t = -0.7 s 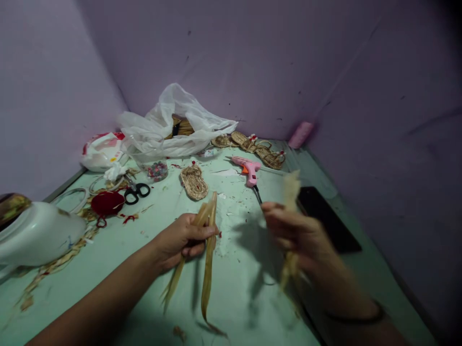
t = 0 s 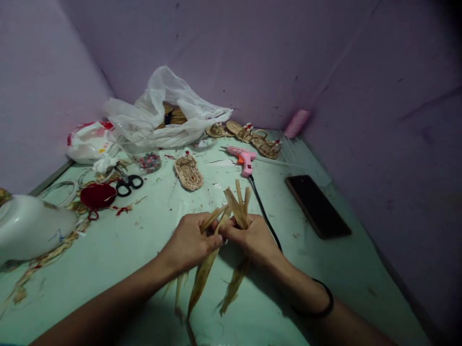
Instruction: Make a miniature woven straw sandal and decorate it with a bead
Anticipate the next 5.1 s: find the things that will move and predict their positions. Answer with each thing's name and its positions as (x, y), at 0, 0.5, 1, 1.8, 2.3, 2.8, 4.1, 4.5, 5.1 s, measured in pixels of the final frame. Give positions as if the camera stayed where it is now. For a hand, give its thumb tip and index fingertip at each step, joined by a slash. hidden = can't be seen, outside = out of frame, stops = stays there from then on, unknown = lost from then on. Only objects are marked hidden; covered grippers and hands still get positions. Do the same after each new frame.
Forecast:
bunch of long straw strips: (238, 245) (233, 247) (236, 251) (293, 228) (229, 249) (235, 252) (236, 264) (238, 262) (230, 271)
small bunch of straw strips: (191, 252) (190, 250) (197, 247) (159, 215) (189, 250) hidden (141, 202) stops
single flat straw strip: hidden hidden hidden hidden hidden hidden hidden (188, 235) (158, 218)
left hand: (227, 238)/(222, 237) (219, 234)/(212, 244) (222, 227)/(216, 233) (174, 188)/(174, 192) (224, 221)/(212, 236) unknown
right hand: (220, 229)/(231, 236) (220, 232)/(225, 237) (223, 229)/(229, 238) (274, 196)/(274, 198) (220, 217)/(212, 220) (223, 214)/(220, 221) (215, 225)/(212, 232) (219, 216)/(213, 223) (206, 233)/(203, 242)

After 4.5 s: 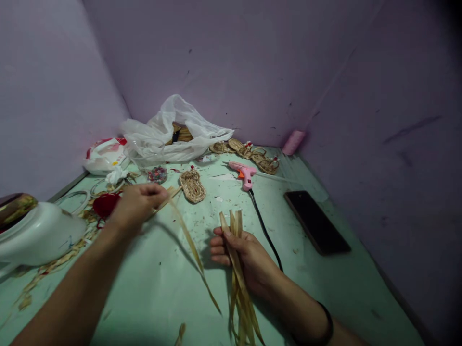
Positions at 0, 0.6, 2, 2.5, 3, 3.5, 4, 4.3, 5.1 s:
bunch of long straw strips: (238, 274) (230, 282) (227, 294) (239, 288) (241, 294) (252, 292) (256, 302) (255, 287) (236, 203)
single flat straw strip: (191, 245) (165, 228) stops
left hand: (169, 198)/(165, 203) (223, 226)/(218, 222) (224, 239)/(219, 234) (218, 223)/(217, 224) (222, 226)/(234, 224) (219, 238)/(224, 243) (224, 239)/(220, 249) (216, 229)/(212, 235) (227, 236)/(221, 251)
right hand: (221, 228)/(215, 234) (208, 243)/(205, 253) (211, 251)/(206, 270) (217, 239)/(207, 250) (216, 241)/(212, 255) (220, 241)/(212, 255) (220, 245)/(212, 255) (224, 239)/(215, 250) (233, 223)/(233, 228)

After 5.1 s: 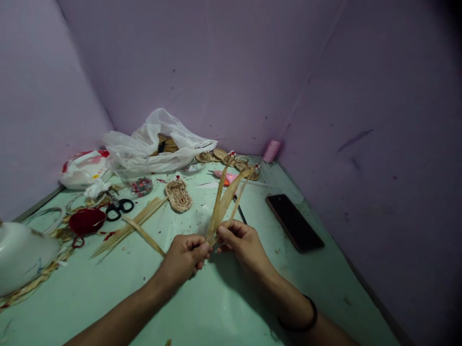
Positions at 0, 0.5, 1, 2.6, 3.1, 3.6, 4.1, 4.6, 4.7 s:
bunch of long straw strips: (220, 210) (221, 209) (216, 212) (226, 233) (233, 217) (239, 203) (158, 182) (143, 161) (143, 162)
thin curved straw strip: (236, 206) (256, 211) (251, 215) hidden (119, 254) (134, 238) stops
red yarn ball: (87, 221) (87, 221) (87, 221) (87, 221) (87, 221) (70, 204) (200, 197) (151, 237) (147, 239)
left hand: (213, 243)/(207, 259) (216, 244)/(209, 260) (214, 238)/(209, 254) (211, 262)/(210, 273) unknown
right hand: (217, 229)/(218, 234) (221, 225)/(221, 224) (221, 225)/(225, 232) unknown

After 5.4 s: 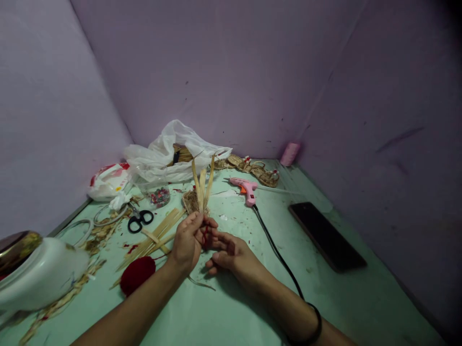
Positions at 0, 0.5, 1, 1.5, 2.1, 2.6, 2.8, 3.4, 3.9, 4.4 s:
bunch of long straw strips: (201, 192) (205, 193) (248, 223) (246, 280) (240, 270) (243, 278) (242, 279) (248, 284) (249, 300) (249, 296)
left hand: (206, 214)/(207, 220) (207, 215)/(209, 224) (216, 245)/(213, 254) (212, 235)/(214, 234) (212, 237)/(218, 239) (218, 237)/(228, 236) (220, 239)/(228, 238) (214, 238)/(219, 238) (216, 237)/(218, 244) (212, 237)/(217, 242)
right hand: (210, 259)/(207, 237) (207, 252)/(213, 250) (229, 246)/(208, 232) (221, 237)/(220, 246) (216, 239)/(221, 253) (218, 239)/(220, 253) (217, 239)/(221, 255) (221, 237)/(219, 243) (219, 242)/(215, 251) (218, 246)/(217, 255)

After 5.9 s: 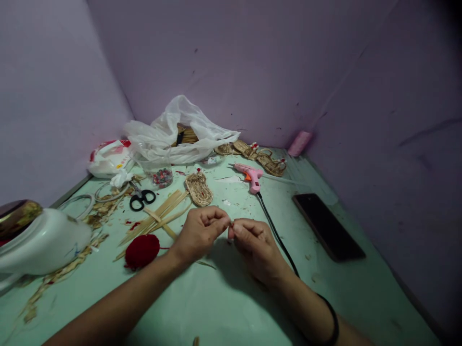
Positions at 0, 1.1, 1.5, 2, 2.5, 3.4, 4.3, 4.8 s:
bunch of long straw strips: (249, 255) (227, 300) (223, 293) (220, 296) (219, 289) (220, 276) (222, 279) (229, 282)
left hand: (228, 219)/(227, 230) (216, 234)/(216, 240) (217, 239)/(221, 242) (213, 241)/(215, 246) (224, 234)/(221, 249) (213, 237)/(221, 241) (218, 237)/(231, 236) (214, 240)/(225, 243)
right hand: (233, 224)/(230, 240) (222, 244)/(221, 244) (229, 243)/(230, 249) (220, 241)/(228, 243) (220, 245)/(217, 247) (221, 244)/(223, 248) (225, 249)/(224, 254) (224, 243)/(219, 249)

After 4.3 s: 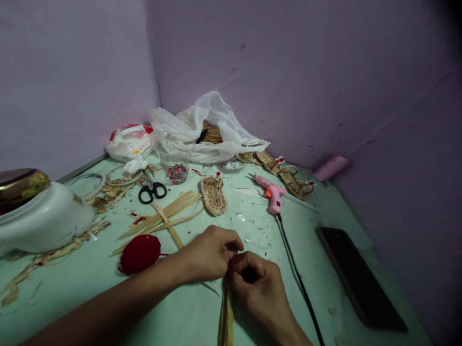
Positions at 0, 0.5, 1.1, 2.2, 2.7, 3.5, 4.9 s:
bunch of long straw strips: (227, 312) (236, 320) (238, 322) (236, 324) (238, 311) (246, 319) (271, 334)
left hand: (228, 257)/(242, 259) (223, 259)/(234, 266) (225, 257)/(230, 261) (218, 258)/(222, 264) (213, 258)/(216, 263) (230, 253)/(222, 266) (238, 250)/(226, 262)
right hand: (234, 273)/(233, 280) (235, 267)/(228, 273) (238, 262)/(231, 270) (236, 267)/(231, 276) (237, 264)/(244, 274) (241, 267)/(248, 275) (249, 261)/(242, 247)

